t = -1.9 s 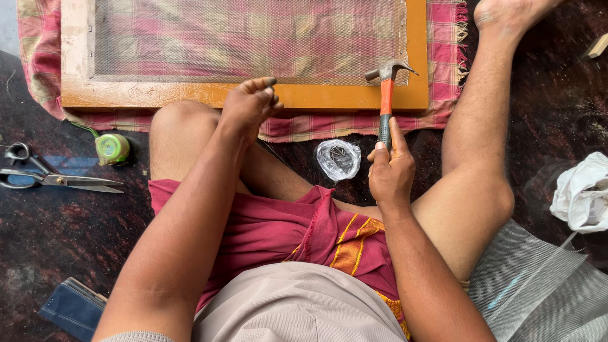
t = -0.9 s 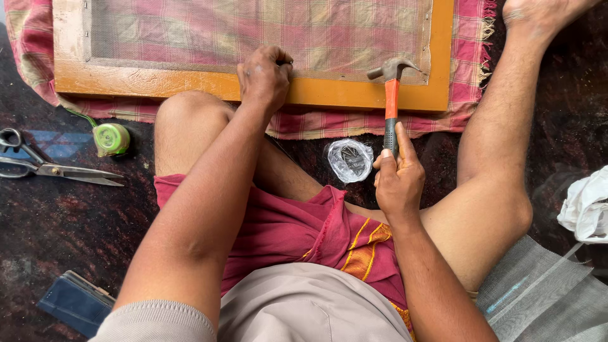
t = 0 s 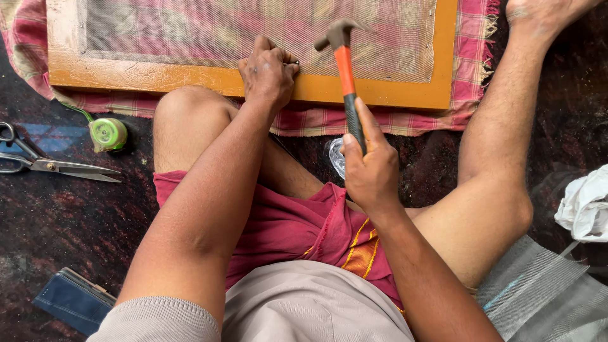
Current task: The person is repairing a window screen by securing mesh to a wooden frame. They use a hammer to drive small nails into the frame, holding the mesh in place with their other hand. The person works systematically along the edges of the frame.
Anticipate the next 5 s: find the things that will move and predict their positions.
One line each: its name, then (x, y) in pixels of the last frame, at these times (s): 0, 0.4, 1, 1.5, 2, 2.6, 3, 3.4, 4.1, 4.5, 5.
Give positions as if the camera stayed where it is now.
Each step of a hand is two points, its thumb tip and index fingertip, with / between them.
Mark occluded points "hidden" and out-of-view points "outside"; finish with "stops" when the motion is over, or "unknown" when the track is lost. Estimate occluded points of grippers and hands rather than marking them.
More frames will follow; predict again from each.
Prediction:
claw hammer with orange and black handle: (347, 80) (320, 87) (348, 61) (332, 70) (310, 89) (307, 88) (356, 86) (419, 117) (421, 115) (434, 121) (488, 135)
left hand: (298, 64)/(294, 62) (295, 64)/(291, 62) (282, 61)/(282, 43) (265, 47)/(266, 31) (262, 40)/(261, 26) (254, 36)/(256, 24) (277, 53)/(276, 40) (352, 157)/(353, 155) (353, 155)/(350, 152) (339, 153)/(331, 148) (339, 157)/(338, 152)
right hand: (349, 136)/(361, 98) (326, 137)/(331, 97) (345, 131)/(359, 93) (338, 136)/(346, 108) (330, 146)/(325, 110) (324, 144)/(320, 108) (364, 147)/(370, 110) (406, 168)/(424, 140) (410, 164)/(426, 137) (422, 172)/(438, 141) (470, 184)/(485, 152)

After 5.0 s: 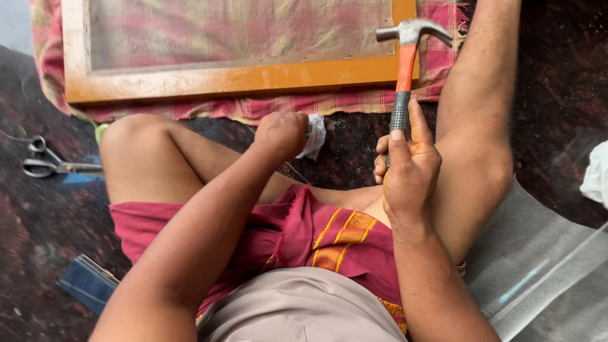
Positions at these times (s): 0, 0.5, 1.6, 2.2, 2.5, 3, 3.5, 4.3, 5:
claw hammer with orange and black handle: (404, 78) (351, 89) (241, 79) (214, 59) (202, 60) (180, 56) (181, 52) (167, 31) (173, 40)
left hand: (298, 136)/(299, 132) (293, 132)/(293, 129) (199, 53)/(197, 49) (195, 50)/(194, 46) (196, 51)/(193, 47) (195, 51)/(193, 50) (197, 52)/(195, 51) (179, 46)/(181, 31) unknown
right hand: (394, 133)/(411, 98) (344, 144)/(364, 111) (244, 127)/(261, 97) (222, 109)/(233, 75) (213, 109)/(218, 74) (200, 105)/(190, 69) (202, 104)/(193, 68) (190, 91)/(174, 52) (199, 97)/(181, 64)

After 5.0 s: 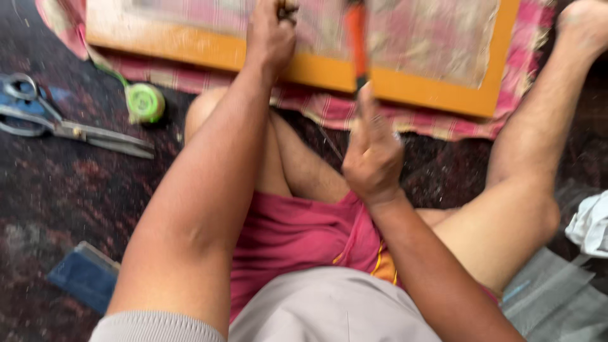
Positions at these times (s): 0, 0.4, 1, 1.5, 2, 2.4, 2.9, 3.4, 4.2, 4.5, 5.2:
claw hammer with orange and black handle: (358, 55) (338, 77) (448, 115) (433, 112) (435, 113) (436, 111) (402, 93) (378, 82) (302, 48) (296, 49) (298, 54)
right hand: (357, 123)/(364, 89) (357, 134)/(354, 94) (435, 167)/(454, 136) (423, 166)/(439, 135) (426, 166)/(442, 134) (424, 164)/(442, 134) (398, 151)/(415, 118) (378, 141)/(393, 107) (313, 115)/(317, 74) stops

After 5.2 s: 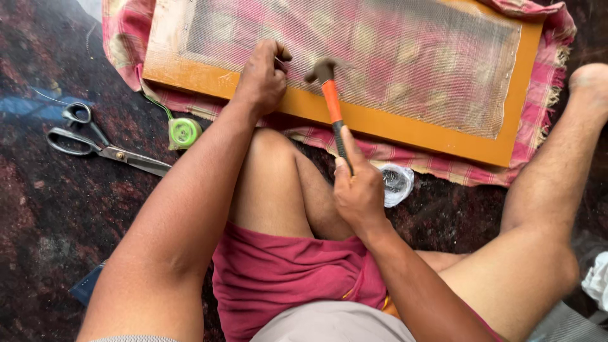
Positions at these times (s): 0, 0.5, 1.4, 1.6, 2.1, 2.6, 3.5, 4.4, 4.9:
claw hammer with orange and black handle: (333, 108) (343, 92) (474, 161) (479, 163) (466, 166) (459, 166) (383, 135) (367, 133) (352, 125)
small metal nail: hidden hidden hidden hidden hidden hidden (250, 59) (259, 63) (261, 65)
left hand: (275, 69)/(284, 55) (276, 63)/(283, 55) (390, 170)/(391, 164) (398, 186)/(395, 184) (392, 184)/(390, 179) (320, 102)/(327, 92) (253, 59)/(259, 53) (257, 65)/(253, 62) (259, 69)/(255, 65)
right hand: (341, 161)/(348, 124) (350, 153)/(358, 118) (456, 212)/(478, 182) (463, 212)/(485, 185) (453, 216)/(472, 187) (448, 216)/(467, 186) (384, 192)/(398, 157) (372, 189)/(382, 155) (356, 182)/(367, 146)

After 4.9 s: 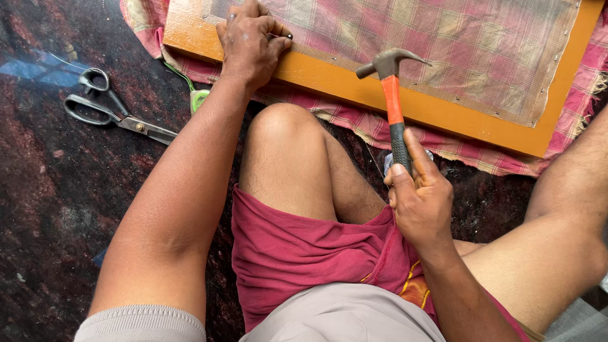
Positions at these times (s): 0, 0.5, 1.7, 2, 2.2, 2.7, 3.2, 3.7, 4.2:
claw hammer with orange and black handle: (393, 108) (339, 73) (326, 57) (316, 64) (322, 40) (317, 60) (400, 89) (497, 144) (486, 151)
left hand: (291, 40)/(286, 36) (289, 41)/(286, 36) (258, 33)/(268, 11) (255, 28)/(264, 8) (255, 26)/(264, 8) (255, 25)/(262, 8) (282, 22)/(276, 11) (415, 163)/(410, 156) (408, 160)/(405, 158)
right hand: (393, 169)/(407, 132) (348, 135)/(357, 92) (342, 120)/(342, 78) (342, 122)/(332, 82) (344, 114)/(339, 73) (343, 116)/(330, 75) (409, 151)/(417, 116) (479, 196)/(503, 167) (473, 200)/(492, 171)

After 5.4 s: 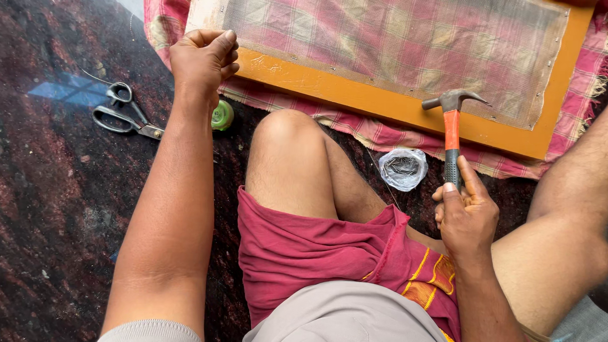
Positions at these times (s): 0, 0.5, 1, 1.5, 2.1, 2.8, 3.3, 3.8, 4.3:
claw hammer with orange and black handle: (452, 138) (439, 130) (418, 121) (355, 85) (288, 32) (299, 42) (283, 46) (270, 22) (279, 42)
small metal nail: hidden (243, 22) (254, 39) (256, 38) (258, 37) (259, 45) hidden hidden hidden
left hand: (231, 33)/(229, 36) (242, 26)/(241, 26) (255, 40)/(251, 40) (255, 40)/(251, 40) (257, 40)/(254, 40) (232, 48)/(235, 20) (232, 41)/(231, 12) (225, 40)/(226, 9) (225, 36)/(224, 6)
right hand: (445, 186)/(460, 157) (433, 180)/(448, 151) (418, 172)/(430, 142) (363, 141)/(370, 104) (308, 96)/(306, 57) (320, 98)/(316, 63) (318, 87)/(304, 50) (315, 75)/(293, 41) (317, 83)/(303, 45)

